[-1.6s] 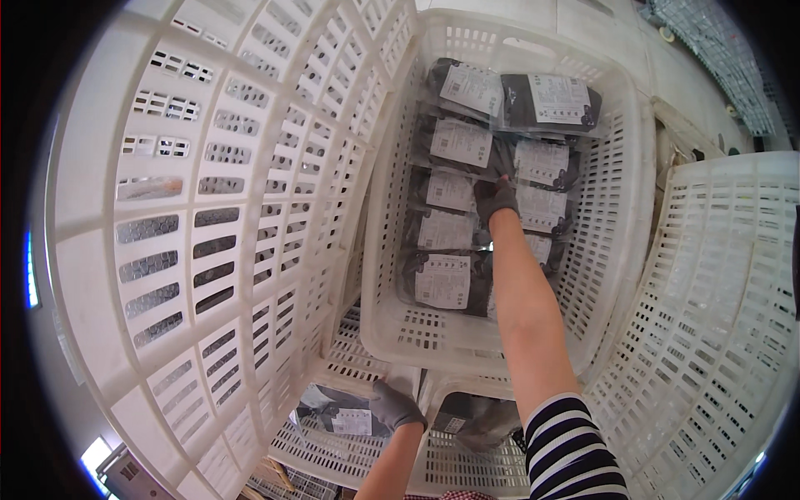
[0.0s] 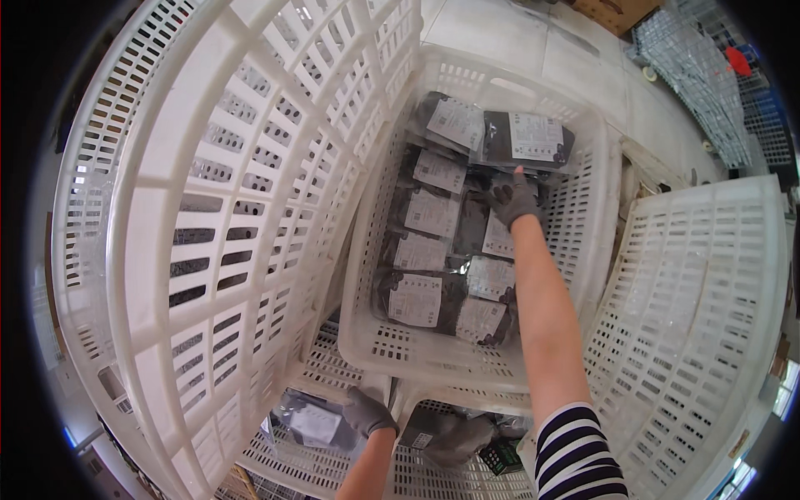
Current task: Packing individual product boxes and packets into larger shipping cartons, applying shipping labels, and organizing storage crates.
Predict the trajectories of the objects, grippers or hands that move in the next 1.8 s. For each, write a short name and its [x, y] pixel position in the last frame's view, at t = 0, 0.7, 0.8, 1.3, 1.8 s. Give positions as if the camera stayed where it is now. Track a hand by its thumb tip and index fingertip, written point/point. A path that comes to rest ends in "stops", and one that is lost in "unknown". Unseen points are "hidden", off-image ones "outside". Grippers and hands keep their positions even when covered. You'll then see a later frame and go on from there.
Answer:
dark plastic packet with white label: [526, 139] [547, 146] [544, 165] [447, 404] [303, 414]
right hand: [532, 172]/[524, 177] [523, 171]/[523, 183] [524, 186]/[522, 188] outside/[421, 490] [481, 236]/[473, 233]

